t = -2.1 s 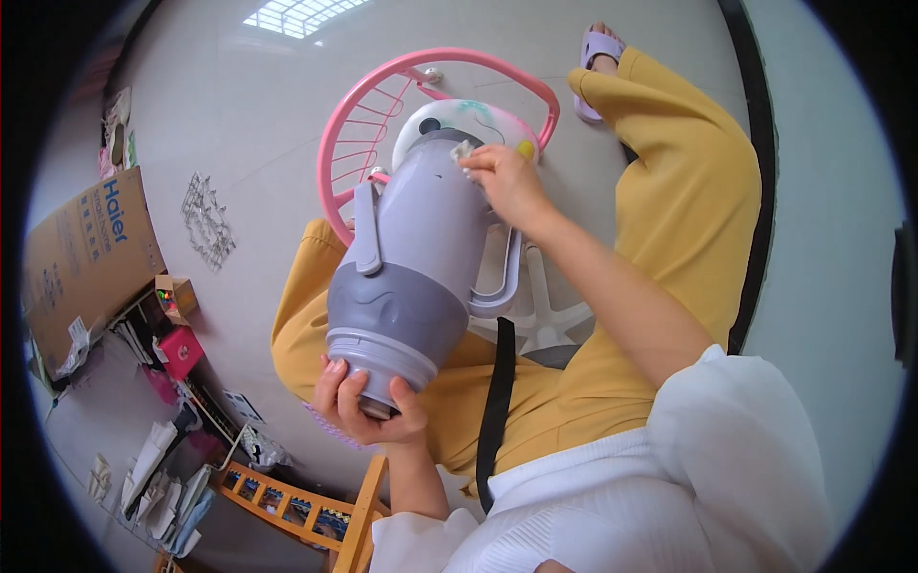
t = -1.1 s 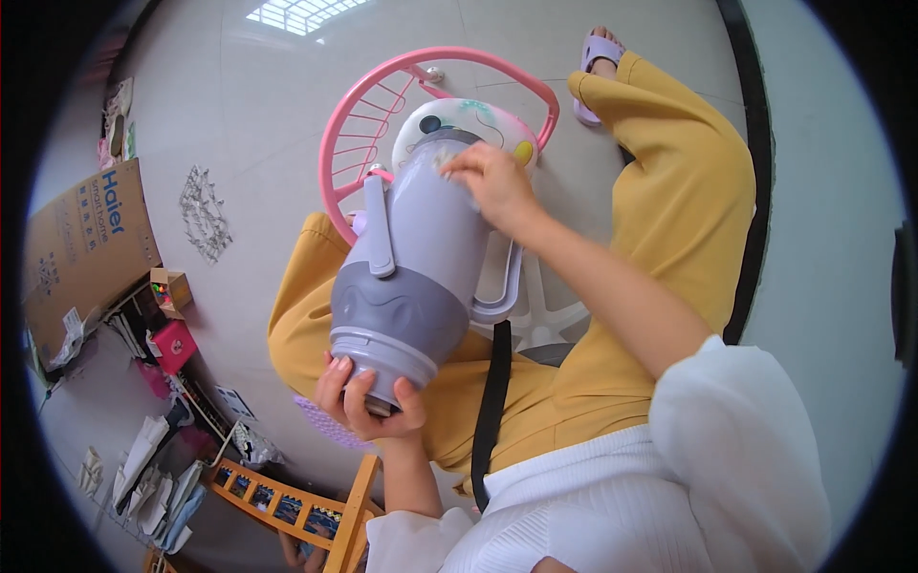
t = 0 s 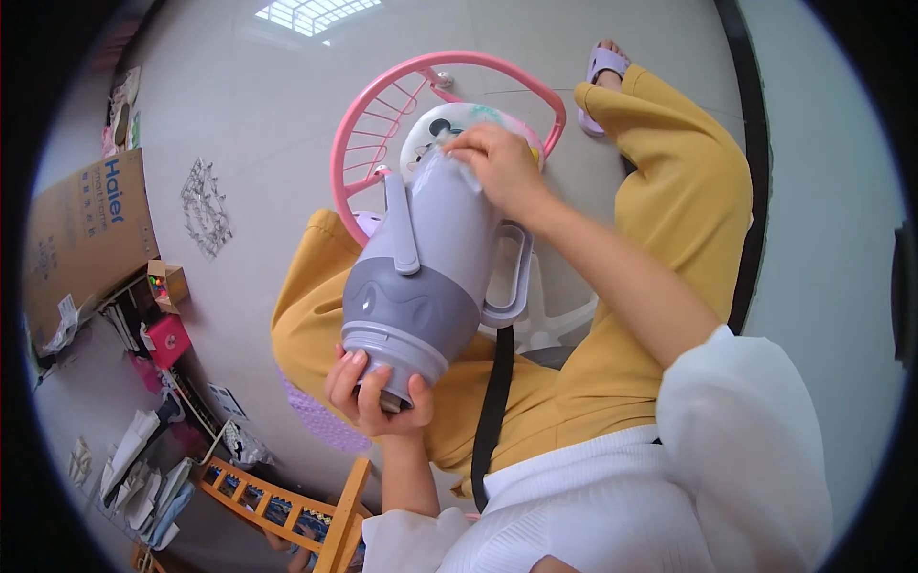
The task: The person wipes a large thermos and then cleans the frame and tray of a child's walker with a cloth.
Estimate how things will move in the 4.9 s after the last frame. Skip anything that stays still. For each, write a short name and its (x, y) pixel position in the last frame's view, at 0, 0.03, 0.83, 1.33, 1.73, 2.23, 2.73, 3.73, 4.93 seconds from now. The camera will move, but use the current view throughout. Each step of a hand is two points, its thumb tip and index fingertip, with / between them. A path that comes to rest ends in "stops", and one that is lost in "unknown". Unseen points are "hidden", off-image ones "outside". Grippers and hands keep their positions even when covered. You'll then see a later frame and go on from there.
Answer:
crumpled white cloth: (450, 162) (447, 179) (460, 180) (456, 210) (485, 177) (484, 166) (472, 162) (424, 205) (496, 162)
left hand: (418, 371)/(388, 364) (413, 376)/(383, 369) (410, 371)/(382, 365) (411, 373)/(381, 366) (412, 373)/(381, 365) (410, 380)/(375, 377) (391, 377)/(361, 373) (398, 386)/(367, 380) (401, 382)/(371, 375)
right hand: (463, 159)/(457, 158) (450, 176)/(442, 175) (458, 193)/(450, 189) (449, 198)/(449, 192) (469, 178)/(470, 173) (483, 180)/(476, 172) (477, 177)/(469, 168) (443, 205)/(433, 200) (499, 167)/(494, 161)

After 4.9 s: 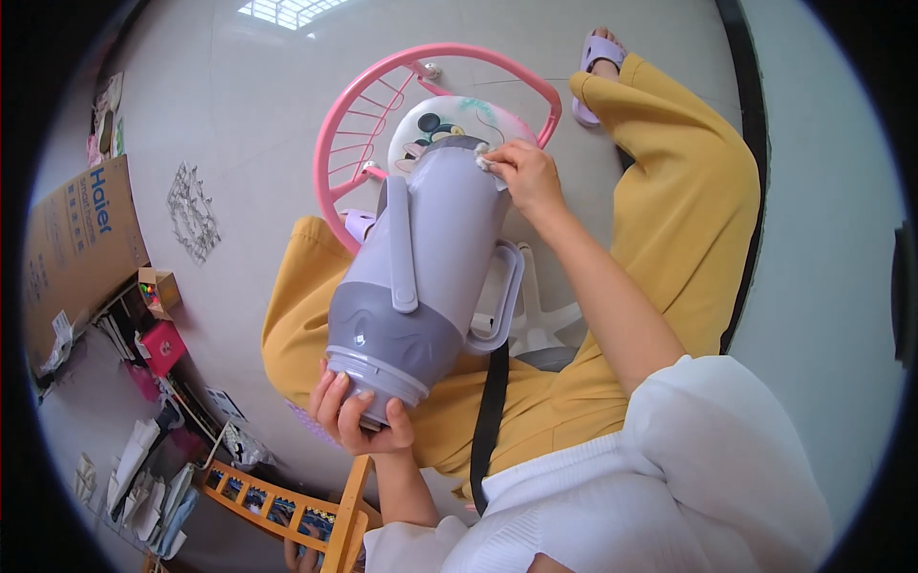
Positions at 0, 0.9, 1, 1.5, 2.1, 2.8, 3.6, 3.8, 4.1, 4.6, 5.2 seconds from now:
large purple thermos: (419, 272) (425, 271) (418, 271) (418, 264) (423, 258) (421, 250) (414, 256) (417, 246) (414, 249) (417, 248) (410, 250)
crumpled white cloth: (485, 159) (442, 147) (436, 147) (509, 177) (441, 141) (451, 135) (466, 153) (498, 193) (496, 148) (485, 149) (438, 199)
left hand: (396, 400)/(365, 393) (401, 399)/(371, 393) (394, 398)/(365, 393) (375, 385)/(350, 384) (369, 383)/(345, 379) (346, 367)/(329, 368) (354, 373)/(332, 372) (345, 364)/(324, 362) stops
right hand: (488, 164)/(483, 158) (452, 143)/(444, 145) (451, 143)/(442, 146) (516, 174)/(511, 167) (457, 141)/(442, 138) (473, 144)/(455, 137) (479, 160)/(469, 155) (503, 188)/(497, 185) (520, 143)/(499, 135) (483, 148)/(484, 141) (455, 199)/(446, 195)

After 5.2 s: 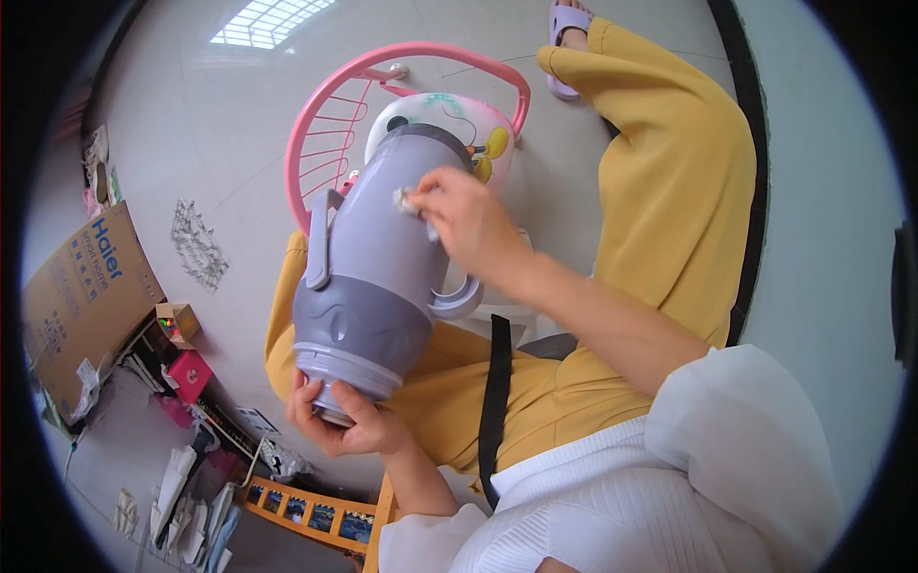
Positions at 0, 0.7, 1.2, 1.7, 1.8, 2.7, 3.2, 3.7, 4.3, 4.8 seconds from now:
crumpled white cloth: (409, 203) (398, 196) (383, 258) (346, 273) (359, 243) (396, 237) (399, 219) (388, 243) (447, 154) (448, 158)
left hand: (332, 383)/(315, 384) (337, 379)/(319, 378) (333, 377)/(319, 379) (338, 377)/(316, 377) (339, 373)/(317, 374) (330, 372)/(317, 374) (323, 371)/(306, 371) (316, 373)/(307, 376) (329, 370)/(311, 370) (314, 369)/(305, 369)
right hand: (425, 201)/(417, 198) (412, 202)/(395, 201) (415, 243)/(400, 235) (384, 268)/(369, 263) (389, 241)/(375, 235) (424, 263)/(418, 245) (411, 246)/(416, 229) (408, 256)/(413, 240) (441, 164)/(442, 152) (445, 177)/(442, 162)

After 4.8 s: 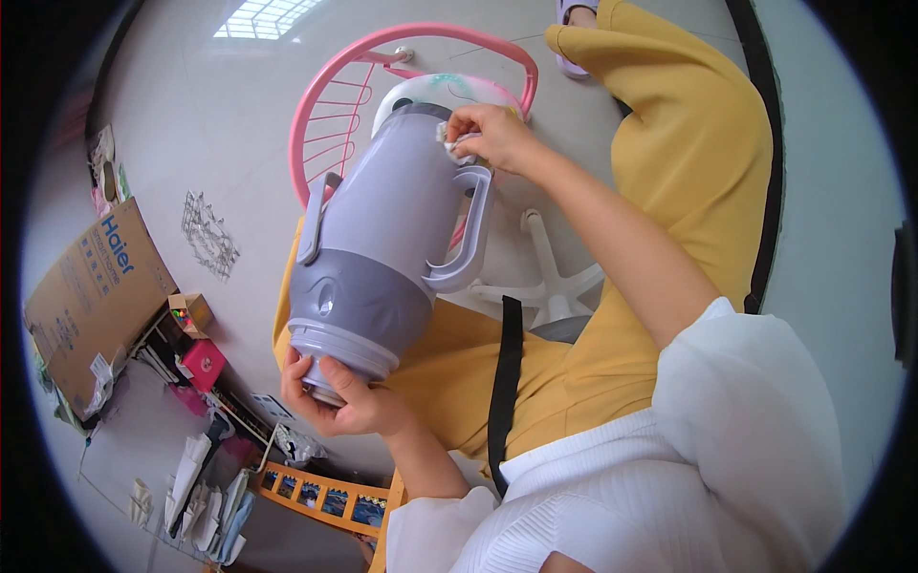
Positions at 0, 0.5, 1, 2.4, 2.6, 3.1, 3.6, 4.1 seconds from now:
crumpled white cloth: (450, 142) (444, 143) (439, 145) (433, 181) (424, 207) (413, 208) (418, 212) (423, 142)
right hand: (448, 162)/(444, 146) (444, 158)/(444, 148) (447, 168)/(431, 153) (446, 159)/(444, 158) (454, 182)/(442, 177) (429, 233)/(436, 204) (445, 238)/(446, 209) (446, 135)/(441, 131)

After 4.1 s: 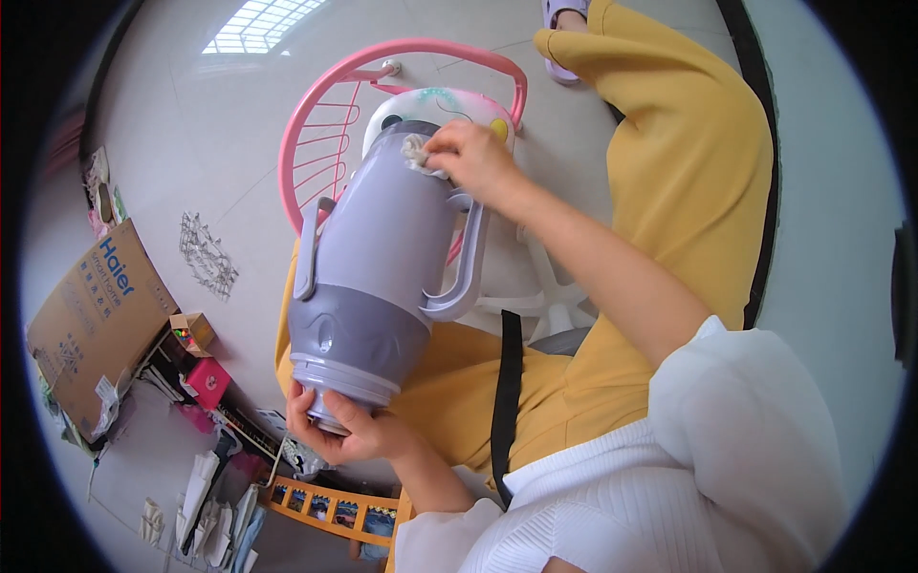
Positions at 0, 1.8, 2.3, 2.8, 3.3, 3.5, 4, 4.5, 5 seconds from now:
large purple thermos: (379, 265) (385, 264) (398, 275) (397, 271) (396, 268) (395, 270) (398, 266) (386, 265) (389, 244)
crumpled white cloth: (420, 155) (476, 155) (475, 132) (478, 147) (478, 144) (441, 138) (475, 135) (448, 139) (450, 146)
left hand: (320, 392)/(311, 391) (333, 391)/(322, 394) (359, 418)/(338, 418) (355, 423)/(329, 421) (353, 419)/(331, 419) (355, 420)/(332, 419) (353, 418)/(330, 415) (328, 406)/(313, 401) (391, 397)/(299, 393)
right hand: (443, 147)/(438, 143) (472, 145)/(466, 145) (475, 125)/(468, 125) (473, 146)/(470, 144) (478, 143)/(471, 141) (458, 136)/(452, 135) (474, 133)/(469, 134) (458, 157)/(446, 151) (462, 147)/(450, 139)

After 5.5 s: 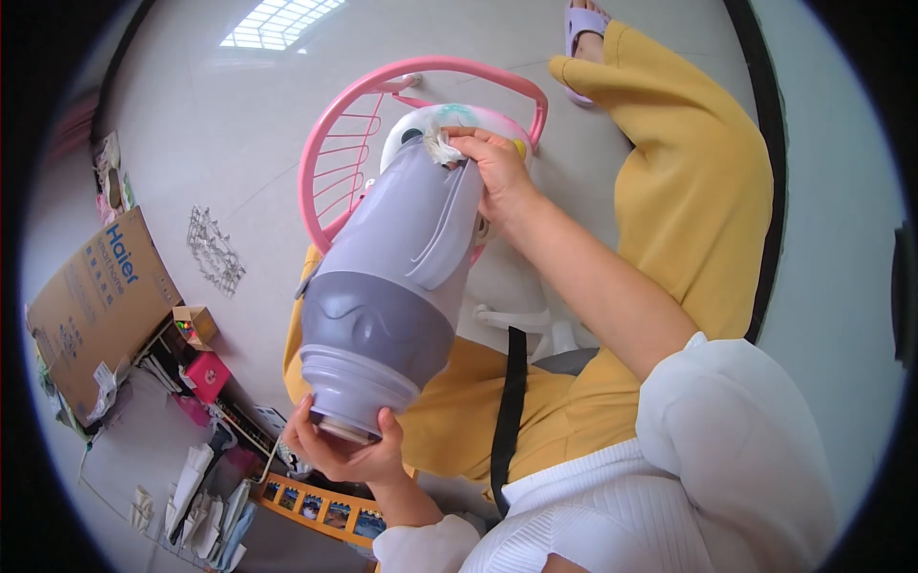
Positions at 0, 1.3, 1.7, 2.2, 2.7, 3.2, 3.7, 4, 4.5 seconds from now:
large purple thermos: (394, 266) (405, 289) (409, 286) (407, 288) (405, 292) (399, 294) stops
crumpled white cloth: (442, 146) (459, 164) (455, 156) (429, 172) (425, 193) (405, 297) (408, 277) (404, 291) (410, 257)
left hand: (390, 403)/(300, 400) (371, 435)/(338, 421) (375, 435)/(341, 419) (378, 434)/(344, 419) (379, 435)/(344, 418) stops
right hand: (450, 138)/(438, 134) (477, 180)/(458, 175) (463, 169)/(451, 165) (440, 185)/(426, 182) (450, 201)/(439, 194) (415, 271)/(412, 274) (422, 270)/(405, 267) (420, 288)/(410, 269) (419, 266)/(415, 250)

